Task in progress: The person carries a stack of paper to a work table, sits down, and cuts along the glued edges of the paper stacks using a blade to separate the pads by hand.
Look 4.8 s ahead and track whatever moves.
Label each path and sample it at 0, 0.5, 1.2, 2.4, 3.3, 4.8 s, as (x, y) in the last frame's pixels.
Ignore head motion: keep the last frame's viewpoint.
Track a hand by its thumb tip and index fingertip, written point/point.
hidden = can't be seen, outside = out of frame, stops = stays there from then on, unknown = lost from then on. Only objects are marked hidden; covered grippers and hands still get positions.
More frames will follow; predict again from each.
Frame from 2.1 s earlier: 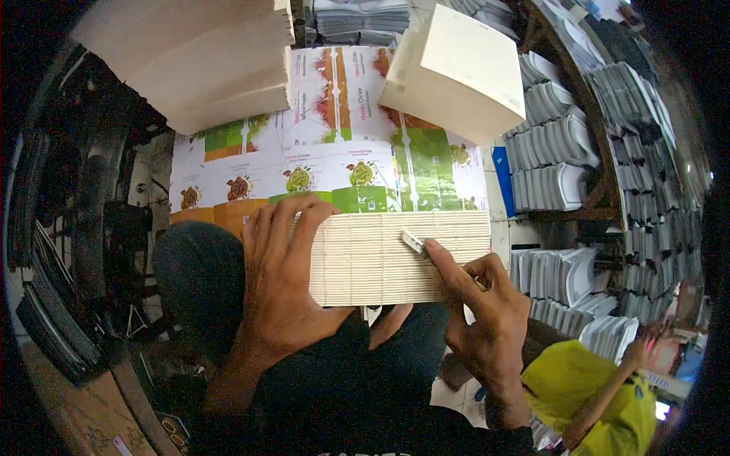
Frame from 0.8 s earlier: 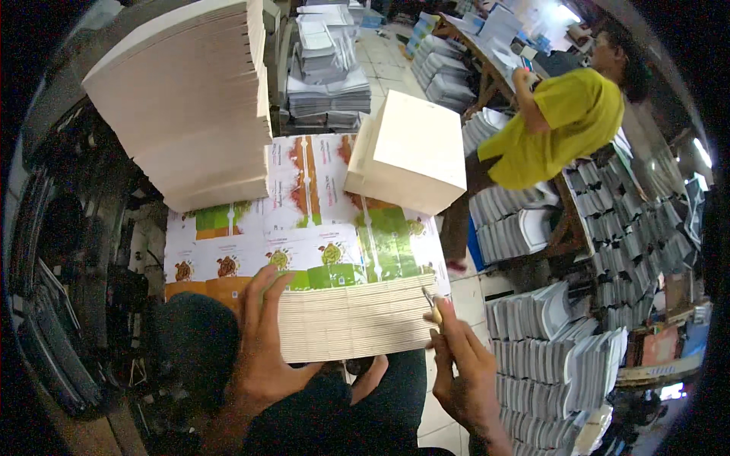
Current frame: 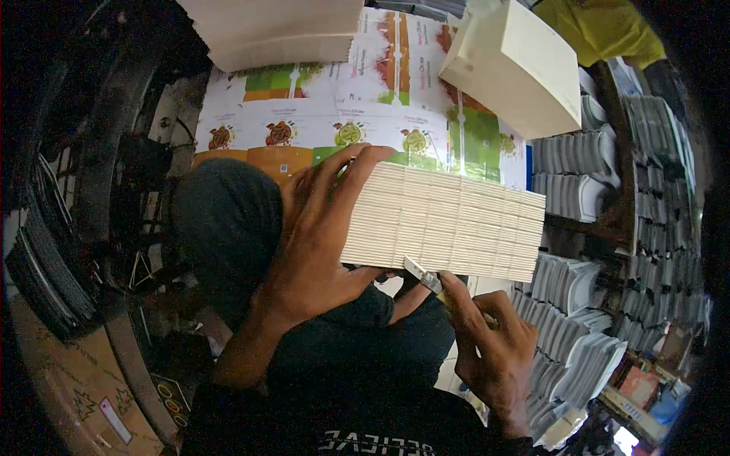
yellow utility knife: (438, 288) (443, 287) (440, 275) (422, 275) (456, 265) (452, 224)
right hand: (455, 329)/(444, 278) (458, 325)/(449, 277) (455, 318)/(446, 263) (447, 297)/(431, 263) (463, 307)/(469, 254) (468, 276)/(459, 218)

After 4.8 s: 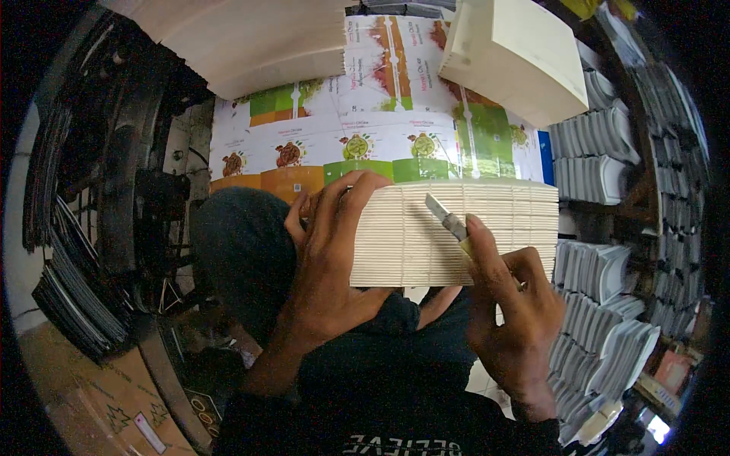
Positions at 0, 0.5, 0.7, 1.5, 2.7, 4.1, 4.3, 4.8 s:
yellow utility knife: (461, 234) (453, 248) (454, 242) (450, 234) (506, 148) stops
left hand: (396, 266)/(381, 174) (395, 265)/(385, 175) (393, 266)/(385, 177) (393, 266)/(382, 176) (429, 270)/(463, 163) (459, 183)/(433, 173) (463, 185)/(439, 173) (459, 167)/(431, 154)
right hand: (486, 282)/(469, 226) (478, 307)/(467, 234) (481, 291)/(466, 232) (472, 293)/(460, 221) (468, 298)/(473, 273) (469, 275)/(470, 242) (471, 284)/(473, 250) (480, 272)/(497, 223)

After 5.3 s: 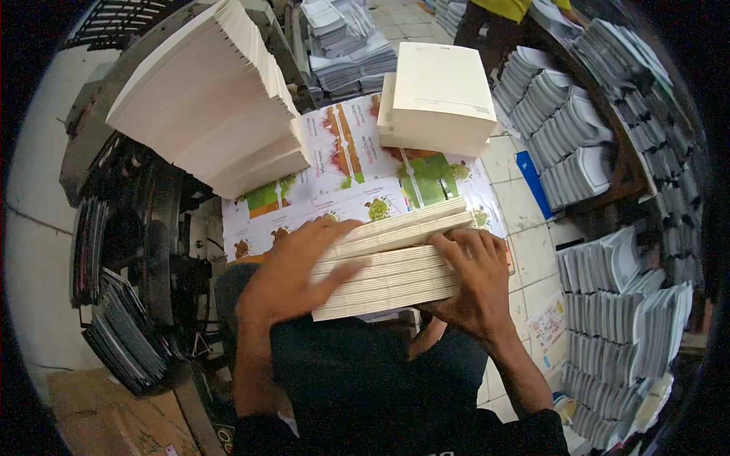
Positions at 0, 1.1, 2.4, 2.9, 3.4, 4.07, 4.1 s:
left hand: (363, 280)/(354, 224) (348, 309)/(324, 257) (348, 307)/(324, 256) (346, 304)/(322, 256) (346, 301)/(320, 259) stops
right hand: (424, 302)/(437, 236) (434, 227)/(434, 211) (438, 241)/(441, 230) (363, 259)/(370, 245) (348, 267)/(353, 251) (433, 270)/(435, 245) (435, 267)/(435, 244)

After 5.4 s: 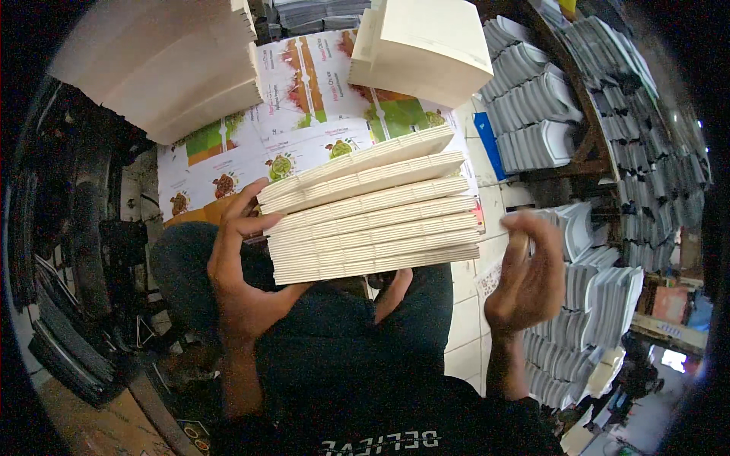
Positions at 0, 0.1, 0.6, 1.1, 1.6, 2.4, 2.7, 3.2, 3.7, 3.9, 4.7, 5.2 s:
left hand: (317, 260)/(273, 215) (317, 260)/(273, 214) (313, 260)/(272, 211) (318, 265)/(282, 215) (321, 271)/(298, 239) (315, 265)/(306, 244) (314, 272)/(305, 258) (317, 267)/(308, 257) (319, 267)/(303, 247) (317, 269)/(302, 248) (324, 265)/(241, 178) (335, 280)/(268, 212)
right hand: (497, 235)/(500, 210) (449, 271)/(470, 236) (425, 259)/(433, 237) (399, 273)/(405, 238) (382, 296)/(361, 255) (436, 276)/(450, 256) (426, 278)/(426, 255) (437, 253)/(444, 249) (406, 287)/(419, 262) (383, 297)/(379, 258) (465, 253)/(471, 122) (430, 243)/(443, 185)

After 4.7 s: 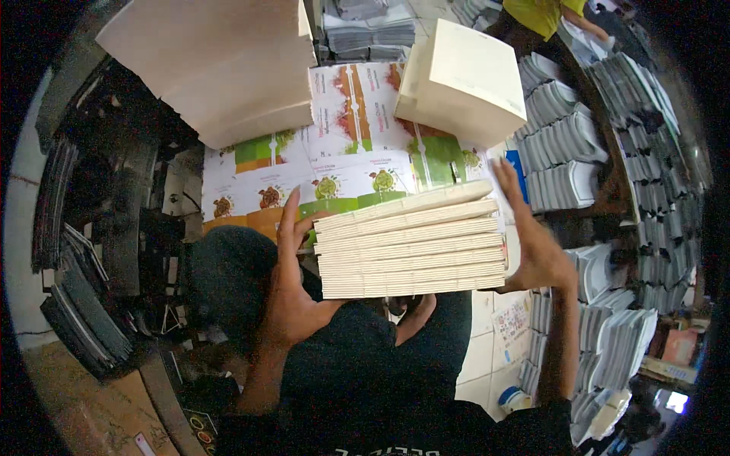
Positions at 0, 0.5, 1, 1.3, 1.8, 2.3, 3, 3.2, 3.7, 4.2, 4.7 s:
sewn cream paper stack: (411, 245) (403, 246) (409, 260) (392, 250) (402, 243) (372, 238) (359, 110) hidden outside hidden hidden
left hand: (360, 282)/(294, 192) (367, 298)/(312, 227) (352, 284)/(322, 228) (344, 280)/(315, 224) (412, 301)/(478, 208) (380, 256)/(419, 199) (286, 256)/(156, 66) unknown
right hand: (489, 286)/(505, 164) (457, 274)/(474, 220) (459, 272)/(485, 215) (424, 287)/(446, 184) (409, 297)/(422, 234) (395, 282)/(407, 219) (452, 271)/(483, 195) outside unknown

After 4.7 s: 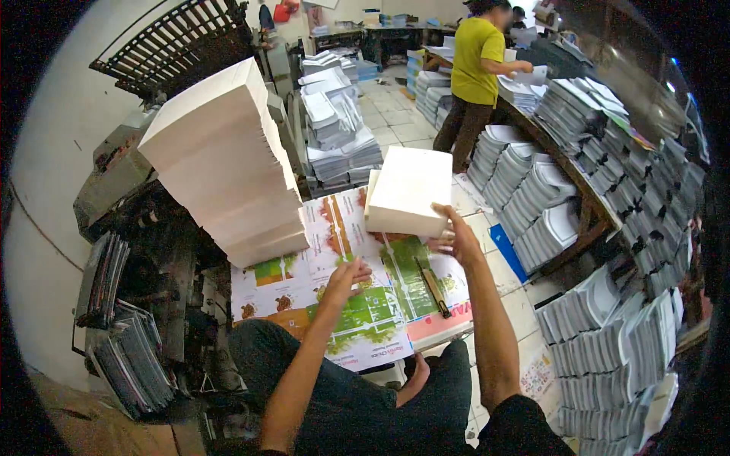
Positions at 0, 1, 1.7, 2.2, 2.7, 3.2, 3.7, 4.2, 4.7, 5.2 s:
cream lined paper stack: (411, 188) (361, 322) (375, 310) (370, 316) (375, 308) (392, 305) (378, 316) (378, 322) (372, 317) (377, 309)
left hand: (354, 257)/(360, 262) (351, 344)/(318, 280) (351, 325)/(324, 288) (337, 339)/(318, 311) (340, 339)/(321, 306) (361, 335)/(346, 283) (357, 333)/(367, 291) (358, 329)/(371, 297) (330, 343)/(320, 321) (343, 350)/(325, 314)
right hand: (441, 207)/(432, 215) (398, 336)/(410, 294) (403, 345)/(410, 299) (398, 355)/(407, 299) (402, 350)/(428, 263) (415, 345)/(423, 281) (405, 343)/(415, 302) (403, 350)/(412, 316) (414, 360)/(417, 286) (407, 355)/(414, 286)

